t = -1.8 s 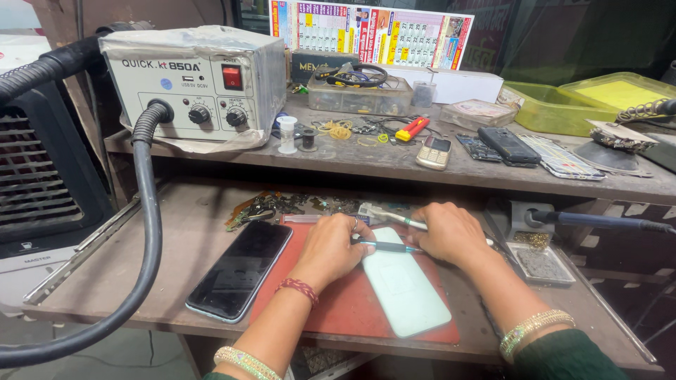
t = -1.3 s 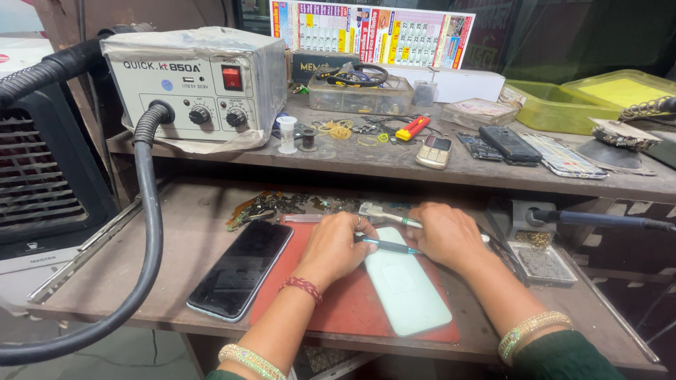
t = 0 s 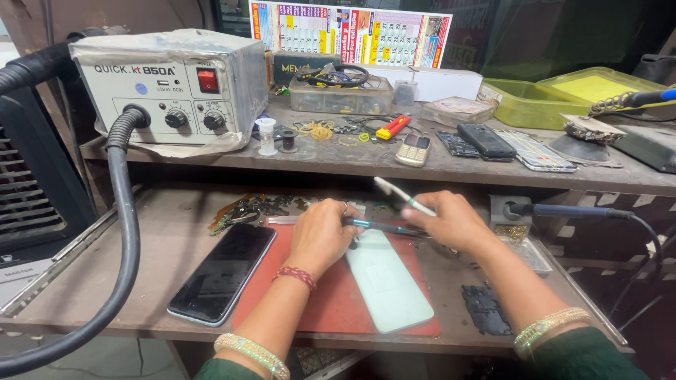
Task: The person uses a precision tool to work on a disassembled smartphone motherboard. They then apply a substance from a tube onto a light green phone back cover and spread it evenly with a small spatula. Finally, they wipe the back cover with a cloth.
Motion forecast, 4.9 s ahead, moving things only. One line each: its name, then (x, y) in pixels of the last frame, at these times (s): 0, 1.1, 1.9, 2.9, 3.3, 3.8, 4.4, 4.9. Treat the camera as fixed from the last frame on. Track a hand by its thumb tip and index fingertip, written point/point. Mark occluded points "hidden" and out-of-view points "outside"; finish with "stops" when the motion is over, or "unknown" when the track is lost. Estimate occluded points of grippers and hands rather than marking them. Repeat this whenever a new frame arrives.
white toothbrush: (418, 206) (387, 226) (382, 245) (401, 259) (404, 262) (423, 294) (420, 238) (347, 232)
black-screen smartphone: (224, 273) (224, 273) (224, 273) (224, 273) (224, 273) (224, 273) (224, 273) (246, 257)
blue and black precision screwdriver: (384, 227) hidden hidden (389, 241) stops
left hand: (359, 230)/(362, 222) (354, 255)/(352, 227) (357, 257)/(345, 218) (352, 256)/(351, 239) (349, 252)/(351, 242) (358, 261)/(349, 243) (355, 257)/(348, 241) (267, 253)/(258, 216)
right hand: (404, 216)/(409, 215) (387, 229)/(386, 226) (387, 249)/(384, 242) (408, 265)/(408, 260) (411, 269)/(408, 263) (429, 298)/(422, 299) (428, 244)/(420, 236) (355, 238)/(352, 227)

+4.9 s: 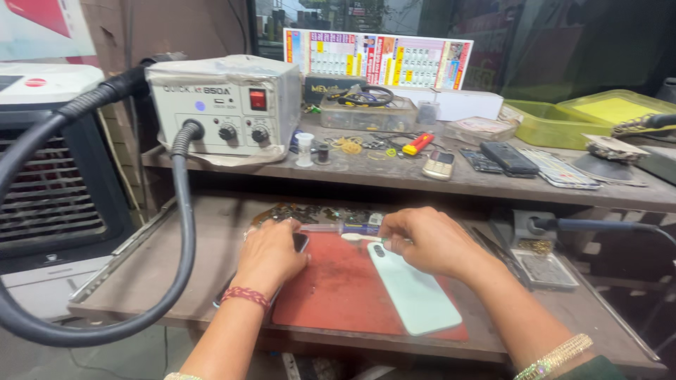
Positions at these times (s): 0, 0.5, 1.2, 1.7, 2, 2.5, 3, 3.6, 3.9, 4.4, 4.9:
white toothbrush: (382, 241) (375, 243) (396, 243) (385, 248) (380, 253) (378, 247) (349, 249) (347, 293) (352, 304) (391, 289) (385, 270)
black-screen smartphone: (287, 260) (283, 267) (351, 291) (340, 287) stops
left hand: (305, 258)/(297, 224) (298, 263)/(274, 220) (374, 274)/(334, 246) (340, 272)/(335, 229) (334, 271)/(333, 233) (322, 251)/(328, 232) (305, 261)/(320, 225) (318, 259)/(323, 241) (319, 259)/(323, 242) stops
right hand: (390, 246)/(387, 237) (376, 248)/(372, 238) (401, 248)/(393, 236) (385, 254)/(380, 243) (383, 261)/(373, 249) (380, 255)/(369, 243) (353, 253)/(345, 244) (354, 298)/(340, 293) (362, 308)/(345, 307) (397, 294)/(382, 291) (390, 277)/(376, 265)

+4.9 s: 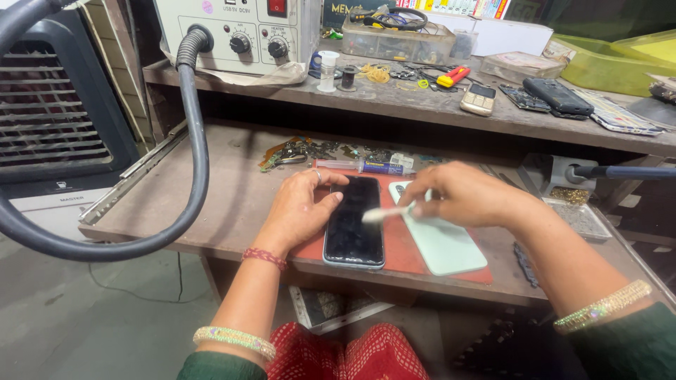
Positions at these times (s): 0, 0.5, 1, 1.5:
white toothbrush: (409, 209) (477, 207) (400, 229) (382, 186)
left hand: (338, 197)/(341, 182) (334, 194)/(340, 183) (333, 193)/(341, 184) (319, 188)/(338, 167)
right hand: (414, 216)/(398, 203) (477, 215)/(469, 193) (409, 238)/(389, 225) (390, 191)/(375, 180)

